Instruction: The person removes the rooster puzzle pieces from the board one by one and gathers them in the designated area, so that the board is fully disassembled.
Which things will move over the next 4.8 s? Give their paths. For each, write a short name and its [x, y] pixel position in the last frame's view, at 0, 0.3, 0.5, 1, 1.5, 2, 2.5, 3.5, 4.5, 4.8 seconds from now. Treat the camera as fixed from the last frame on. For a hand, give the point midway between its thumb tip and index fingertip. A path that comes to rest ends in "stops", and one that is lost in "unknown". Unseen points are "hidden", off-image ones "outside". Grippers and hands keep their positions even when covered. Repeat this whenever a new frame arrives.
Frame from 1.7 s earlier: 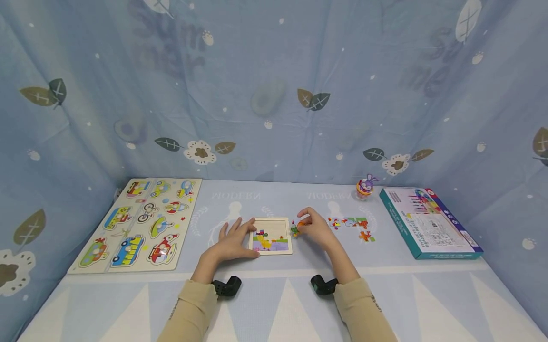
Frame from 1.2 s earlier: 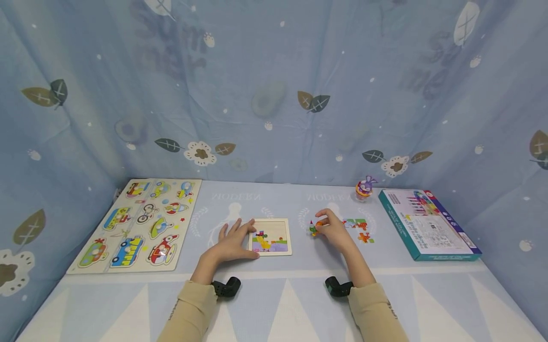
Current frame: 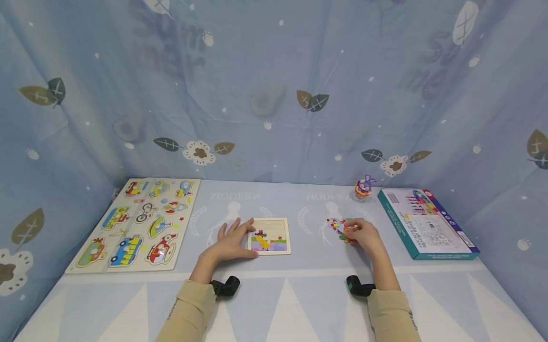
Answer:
purple and green puzzle piece: [259, 235] [259, 235] [259, 235] [259, 235] [259, 235] [259, 235] [259, 235] [259, 234] [266, 232] [278, 229]
right hand: [343, 230] [349, 233] [351, 234] [352, 226] [339, 220] [311, 216] [291, 218] [256, 236] [266, 227] [279, 225]

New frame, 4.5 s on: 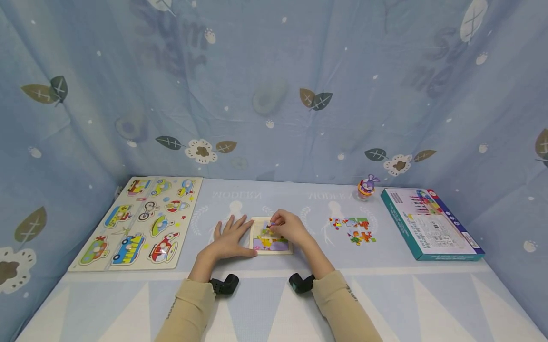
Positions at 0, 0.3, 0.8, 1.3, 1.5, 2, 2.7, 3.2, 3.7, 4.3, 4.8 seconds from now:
purple and green puzzle piece: [268, 231] [280, 229] [300, 228] [319, 229] [324, 228] [332, 230] [339, 235] stops
right hand: [268, 227] [281, 224] [299, 223] [321, 225] [325, 225] [336, 224] [340, 232] [331, 227] [299, 232] [280, 245] [281, 241]

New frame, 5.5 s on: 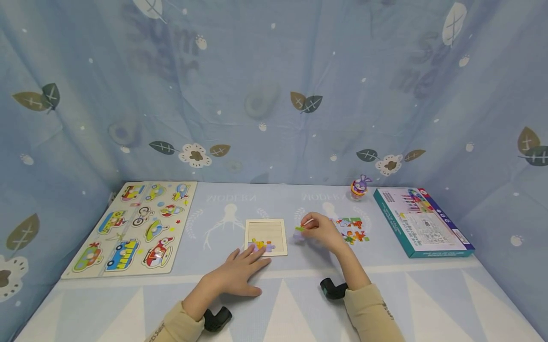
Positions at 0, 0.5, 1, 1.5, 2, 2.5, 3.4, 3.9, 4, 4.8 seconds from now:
lavender corner puzzle piece with green stripe: [299, 234] [320, 235] [341, 239] [353, 243] [367, 249] [370, 252] stops
right hand: [299, 229] [322, 231] [340, 235] [353, 238] [364, 245] [368, 247] [353, 240] [338, 237] [333, 235] [298, 233]

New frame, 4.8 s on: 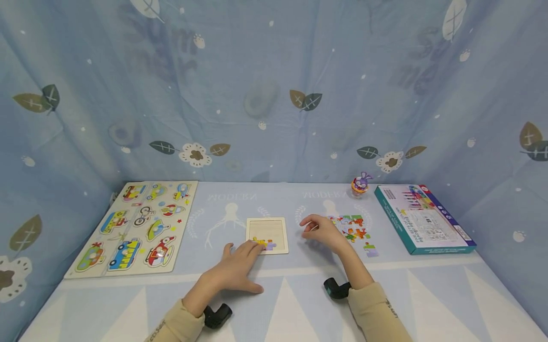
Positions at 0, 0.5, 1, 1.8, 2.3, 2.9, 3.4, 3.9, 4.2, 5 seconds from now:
yellow and lavender puzzle piece: [266, 244] [266, 244] [265, 244] [296, 229] [319, 229] [342, 238] [351, 248] stops
left hand: [260, 268] [251, 262] [250, 265] [250, 264] [250, 265] [250, 264] [250, 264] [247, 260] [244, 256] [243, 261]
right hand: [299, 231] [276, 241] [268, 247] [297, 229] [322, 229] [346, 237] [354, 246] [353, 242] [341, 232] [304, 225]

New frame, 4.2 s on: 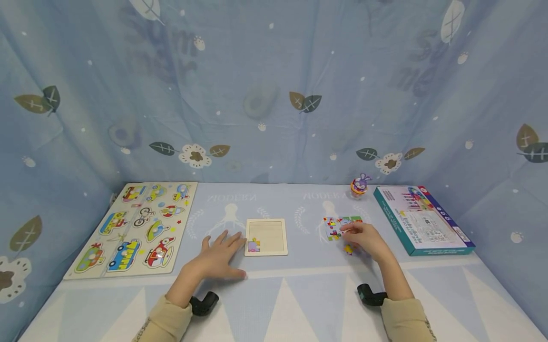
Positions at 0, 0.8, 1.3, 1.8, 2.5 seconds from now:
right hand: [340, 233] [304, 226] [275, 232] [254, 243] [251, 245]

